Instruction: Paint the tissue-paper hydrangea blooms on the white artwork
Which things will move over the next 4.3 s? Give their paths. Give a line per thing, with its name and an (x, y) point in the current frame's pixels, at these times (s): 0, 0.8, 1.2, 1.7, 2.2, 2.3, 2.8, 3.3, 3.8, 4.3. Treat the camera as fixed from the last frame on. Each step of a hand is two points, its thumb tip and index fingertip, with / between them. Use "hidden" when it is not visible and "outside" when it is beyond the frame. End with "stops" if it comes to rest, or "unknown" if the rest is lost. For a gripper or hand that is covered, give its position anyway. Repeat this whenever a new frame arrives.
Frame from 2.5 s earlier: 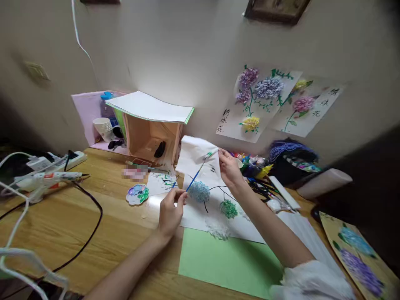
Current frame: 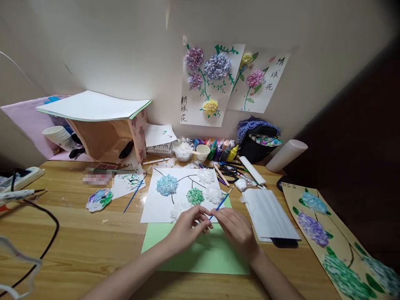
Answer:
blue paintbrush: (220, 205) (231, 207) (144, 198) (124, 192) (121, 206) stops
flower-shaped paint palette: (99, 200) (96, 199) (105, 202) (100, 202) (136, 188) (147, 186) (155, 183) (150, 183) (146, 181) hidden
peach paint bottle: hidden hidden hidden hidden hidden hidden (210, 142) (208, 142) (206, 138) (190, 135)
left hand: (212, 220)/(213, 217) (107, 189)/(99, 191) (109, 210)/(91, 197) (106, 203)/(89, 193) (142, 194)/(131, 176) (153, 190)/(143, 171) (160, 187)/(149, 169) (155, 188)/(144, 170) (153, 186)/(139, 167) unknown
right hand: (221, 218)/(211, 211) (231, 207)/(225, 208) (154, 206)/(145, 207) (127, 210)/(127, 208) (227, 141)/(225, 143) (227, 135)/(226, 137) (208, 140)/(207, 139) (211, 145)/(207, 144) (209, 137)/(207, 137) (192, 133)/(196, 130)

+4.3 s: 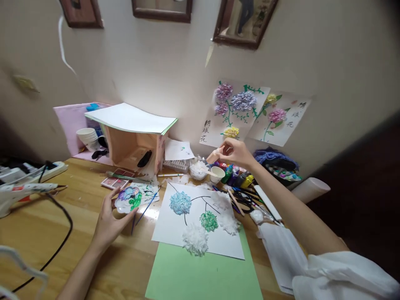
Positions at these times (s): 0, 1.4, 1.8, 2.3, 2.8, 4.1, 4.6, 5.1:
peach paint bottle: (214, 156) (134, 187) (123, 191) (121, 193) (121, 196) (122, 196) (122, 195) (139, 185)
right hand: (217, 154)/(221, 153) (122, 197)/(136, 191) (117, 200)/(125, 191) (121, 199)/(123, 195) (121, 200)/(124, 198) (122, 199)/(122, 198) (120, 201)/(122, 196) (135, 182)/(139, 186)

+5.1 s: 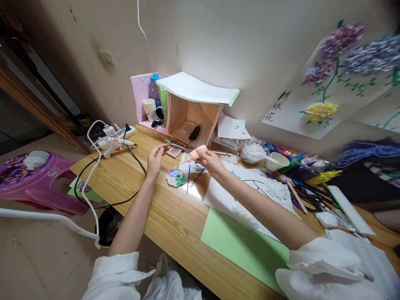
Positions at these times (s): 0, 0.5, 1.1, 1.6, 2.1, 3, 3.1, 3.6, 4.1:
peach paint bottle: (198, 153) (234, 151) (325, 135) (295, 142) (285, 149) hidden hidden hidden hidden
white paint bottle: hidden hidden hidden hidden (314, 153) (275, 138) (234, 134) (186, 151) (186, 158)
left hand: (166, 148)/(171, 146) (248, 156)/(242, 149) (360, 143)/(329, 143) (308, 141)/(303, 137) (295, 150)/(289, 148) (278, 121)/(273, 138) (243, 121)/(238, 134) (194, 155)/(192, 150) (191, 163)/(192, 155)
right hand: (195, 150)/(196, 154) (244, 152)/(233, 153) (311, 145)/(305, 145) (318, 149)/(317, 147) (315, 147)/(314, 146) (295, 153)/(280, 158) (262, 154)/(248, 152) (181, 161)/(180, 156) (185, 166)/(182, 163)

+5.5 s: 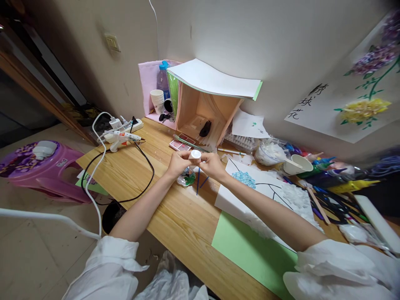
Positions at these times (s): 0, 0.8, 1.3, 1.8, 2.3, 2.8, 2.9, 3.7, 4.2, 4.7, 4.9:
white paint bottle: (195, 157) (195, 156) (220, 149) (272, 138) outside outside (394, 145) (356, 160) hidden hidden hidden
left hand: (203, 163)/(199, 157) (203, 162)/(200, 155) (188, 143)/(193, 142) (293, 152)/(282, 138) outside outside outside/(387, 145) (372, 159)/(359, 156) outside outside (329, 116)/(360, 118)
right hand: (195, 161)/(195, 167) (193, 161)/(196, 167) (214, 147)/(213, 152) (292, 134)/(280, 136) (398, 167)/(391, 157) (398, 167)/(399, 161) outside outside outside outside outside

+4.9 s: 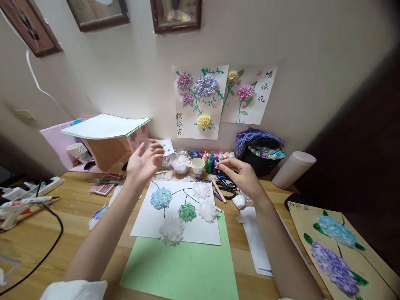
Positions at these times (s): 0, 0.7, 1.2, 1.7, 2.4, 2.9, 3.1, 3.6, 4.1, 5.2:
blue paintbrush: (113, 217) (113, 217) (113, 217) (113, 217) (113, 217) (113, 217) (113, 217) (113, 217) (113, 217) (193, 193)
white paper with green smudges: (164, 147) (164, 147) (152, 146) (135, 164) (150, 152) (157, 138) (158, 146) (163, 150) stops
flower-shaped paint palette: (97, 218) (97, 218) (97, 218) (97, 218) (97, 218) (97, 218) (97, 218) (100, 220) (96, 222) (151, 205)
left hand: (148, 143)/(151, 143) (113, 164)/(104, 164) (118, 167)/(109, 167) (123, 168)/(120, 168) (105, 199)/(109, 198) (100, 215)/(106, 217) (98, 216)/(104, 220) (105, 234)/(98, 206) (100, 229)/(94, 208) (157, 212)/(146, 192)
right hand: (219, 166)/(215, 167) (173, 169)/(171, 170) (154, 151)/(152, 153) (132, 179)/(131, 182) (153, 146)/(154, 147) (158, 136)/(159, 132) (155, 148)/(157, 144) (173, 166)/(172, 166) (124, 208)/(126, 214) (190, 191)/(186, 194)

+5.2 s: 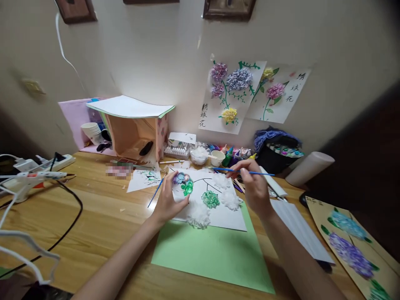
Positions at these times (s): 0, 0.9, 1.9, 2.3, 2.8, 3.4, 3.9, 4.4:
blue paintbrush: (241, 172) (217, 186) (215, 186) (215, 188) (215, 188) (217, 183) (217, 185) (217, 187)
flower-shaped paint palette: (182, 186) (186, 193) (187, 194) (187, 194) (187, 194) (189, 196) stops
left hand: (186, 194)/(178, 173) (190, 204)/(185, 180) (191, 205)/(186, 181) (191, 204)/(186, 181) (191, 204)/(186, 181) (192, 206)/(187, 182) stops
right hand: (239, 169)/(232, 172) (215, 184)/(212, 190) stops

